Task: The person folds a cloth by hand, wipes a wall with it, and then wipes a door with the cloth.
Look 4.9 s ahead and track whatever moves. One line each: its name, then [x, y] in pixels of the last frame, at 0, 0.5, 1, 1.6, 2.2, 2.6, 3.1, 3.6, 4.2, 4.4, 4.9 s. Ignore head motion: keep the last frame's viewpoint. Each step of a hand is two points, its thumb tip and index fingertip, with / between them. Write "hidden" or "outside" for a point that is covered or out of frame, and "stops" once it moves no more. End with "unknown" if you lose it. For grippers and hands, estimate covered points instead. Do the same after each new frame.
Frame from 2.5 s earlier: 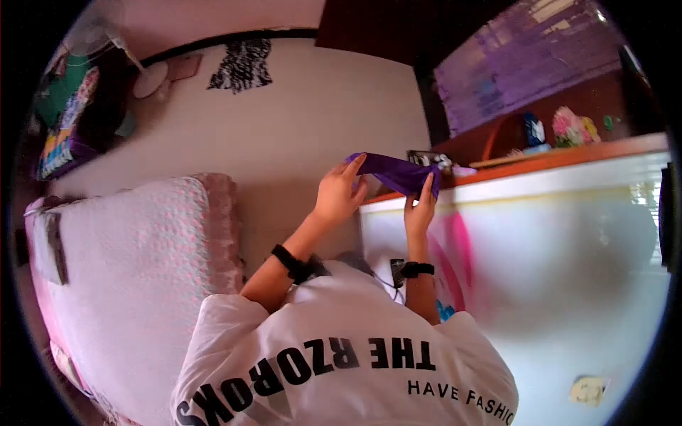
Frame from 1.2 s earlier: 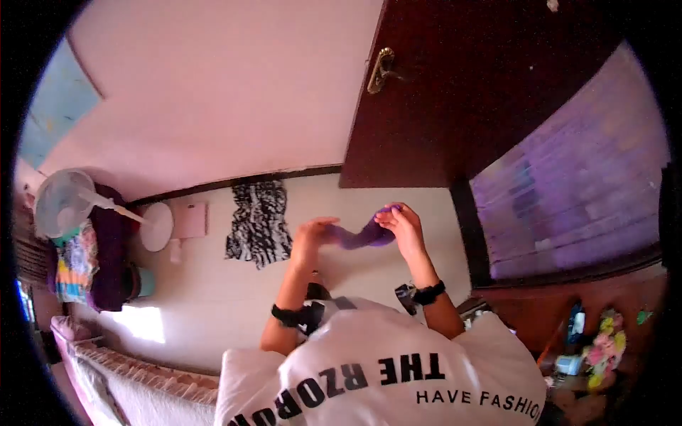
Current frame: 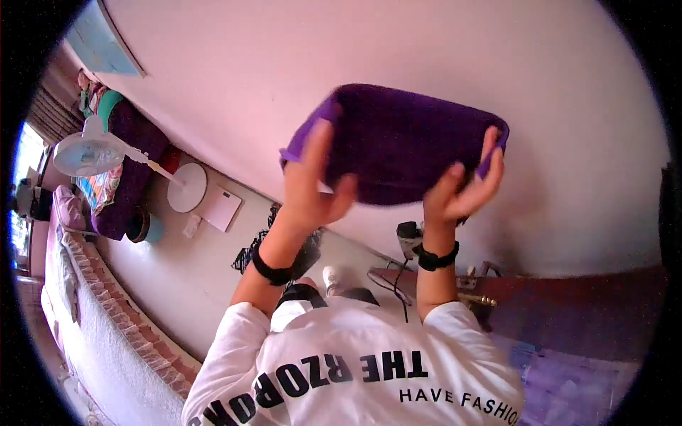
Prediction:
purple cloth: [396, 144] [364, 159] [351, 112] [416, 106] [392, 132] [356, 149] [466, 140] [450, 133] [415, 132] [450, 157] [478, 195]
left hand: [351, 167]/[325, 118] [355, 164]/[345, 134] [333, 121]/[309, 93] [386, 121]/[385, 78] [363, 133]/[345, 98] [355, 163]/[338, 127] [437, 150]/[429, 98] [409, 137]/[403, 102] [375, 138]/[362, 98] [416, 155]/[415, 117] [448, 193]/[467, 166]
right hand: [461, 161]/[498, 144] [376, 177]/[383, 157] [364, 122]/[370, 91] [455, 124]/[493, 105] [423, 160]/[447, 130] [363, 172]/[364, 138] [490, 167]/[527, 146] [470, 155]/[512, 135] [437, 161]/[461, 134] [474, 181]/[504, 165] [499, 222]/[533, 214]

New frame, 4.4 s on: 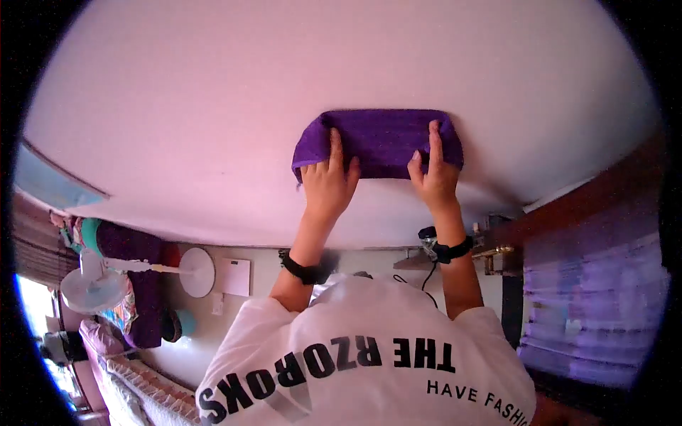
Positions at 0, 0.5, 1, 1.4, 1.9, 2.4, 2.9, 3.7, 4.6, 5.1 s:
purple cloth: [380, 144] [427, 162] [358, 166] [351, 154] [387, 132] [345, 154] [377, 139] [294, 97] [385, 37] [370, 124]
left hand: [352, 159]/[330, 128] [400, 175]/[401, 143] [331, 182]/[319, 156] [323, 173]/[301, 147] [357, 147]/[354, 116] [323, 175]/[297, 151] [346, 163]/[326, 129] [260, 127]/[226, 98] [351, 51]/outside [317, 136]/[291, 104]
right hand: [417, 152]/[433, 123] [462, 175]/[490, 150] [398, 173]/[414, 145] [383, 164]/[396, 136] [422, 144]/[464, 117] [367, 160]/[383, 128] [416, 150]/[449, 121] [350, 99]/[357, 43] [447, 70]/[492, 34] [427, 135]/[446, 103]

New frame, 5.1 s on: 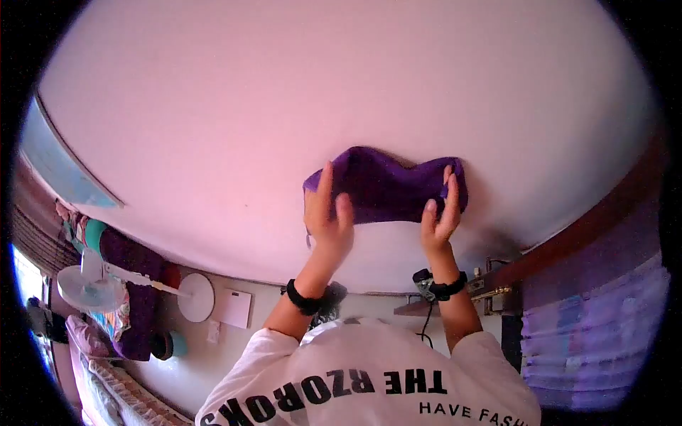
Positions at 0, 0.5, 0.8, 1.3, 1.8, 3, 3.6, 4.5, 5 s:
purple cloth: [388, 190] [392, 221] [386, 225] [397, 220] [390, 223] [403, 169] [396, 167] [337, 194] [311, 176]
left hand: [344, 196]/[325, 167] [308, 225]/[325, 185] [296, 226]/[316, 200] [289, 222]/[290, 182] [342, 219]/[322, 183] [371, 184]/[329, 124] [385, 172]/[362, 137] [329, 191]/[286, 168] [303, 175]/[254, 155]
right hand: [434, 199]/[450, 172] [472, 194]/[470, 168] [475, 211]/[467, 185] [490, 209]/[488, 177] [475, 207]/[461, 186] [457, 174]/[488, 138] [405, 174]/[441, 143] [351, 196]/[352, 164] [326, 170]/[316, 136]

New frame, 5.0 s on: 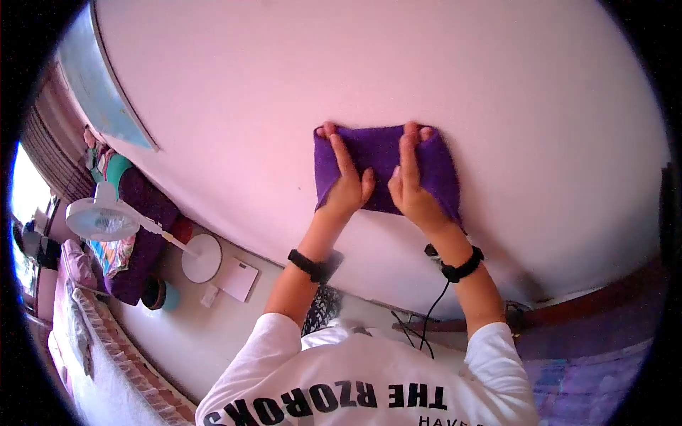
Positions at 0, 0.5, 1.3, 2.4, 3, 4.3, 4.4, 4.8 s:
purple cloth: [383, 168] [403, 185] [449, 205] [466, 195] [436, 185] [453, 195] [455, 173] [415, 176]
left hand: [369, 166]/[329, 131] [378, 185]/[343, 147] [433, 202]/[438, 168] [454, 193]/[464, 162] [421, 182]/[415, 145] [428, 196]/[438, 155] [432, 174]/[436, 129] [398, 175]/[384, 137]
right hand: [399, 167]/[406, 132] [420, 192]/[442, 155] [457, 211]/[501, 192] [465, 200]/[505, 184] [444, 193]/[475, 167] [469, 197]/[512, 180] [472, 175]/[520, 149] [427, 178]/[450, 146]

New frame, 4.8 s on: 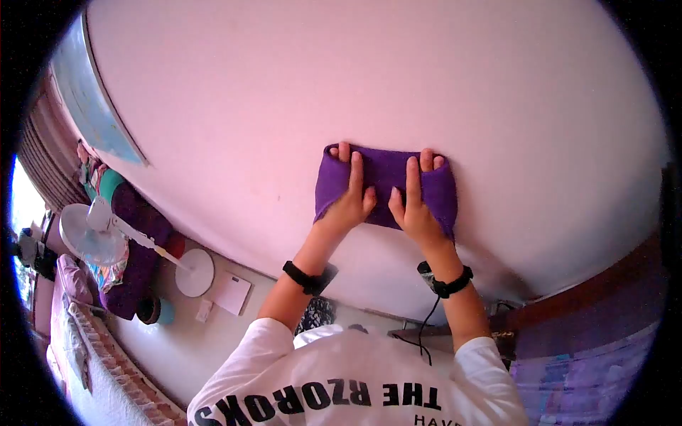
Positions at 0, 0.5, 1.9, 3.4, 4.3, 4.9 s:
purple cloth: [385, 187] [364, 166] [454, 187] [414, 190] [462, 192] [462, 202]
left hand: [370, 186]/[353, 151] [353, 161]/[319, 122] [443, 190]/[443, 145] [394, 185]/[384, 135] [448, 192]/[455, 145] [439, 195]/[447, 135]
right hand: [397, 188]/[415, 156] [388, 159]/[385, 118] [464, 189]/[503, 160] [428, 201]/[461, 159] [475, 196]/[509, 168] [479, 202]/[529, 165]

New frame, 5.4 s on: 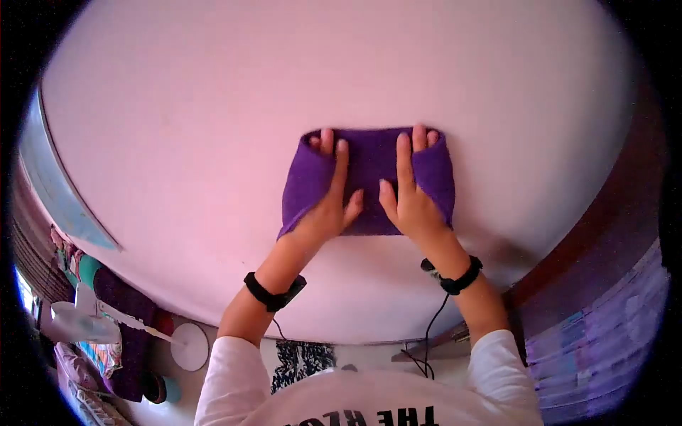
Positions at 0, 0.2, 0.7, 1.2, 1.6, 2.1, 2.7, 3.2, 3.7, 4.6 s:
purple cloth: [371, 180] [367, 192] [389, 161] [380, 155] [383, 175] [350, 203] [291, 235] [242, 218] [272, 277] [427, 250]
left hand: [356, 190]/[337, 139] [355, 198]/[337, 149] [376, 173]/[358, 116] [367, 161]/[340, 100] [369, 177]/[342, 118] [345, 211]/[305, 168] [295, 239]/[254, 216] [242, 214]/[197, 196] [268, 273]/[237, 257] [417, 252]/[434, 220]
right hand: [386, 180]/[408, 134] [384, 191]/[404, 143] [404, 160]/[432, 109] [397, 153]/[425, 101] [406, 168]/[430, 115] [364, 194]/[373, 142] [294, 226]/[274, 188] [243, 208]/[215, 171] [286, 275]/[262, 257] [430, 254]/[464, 231]

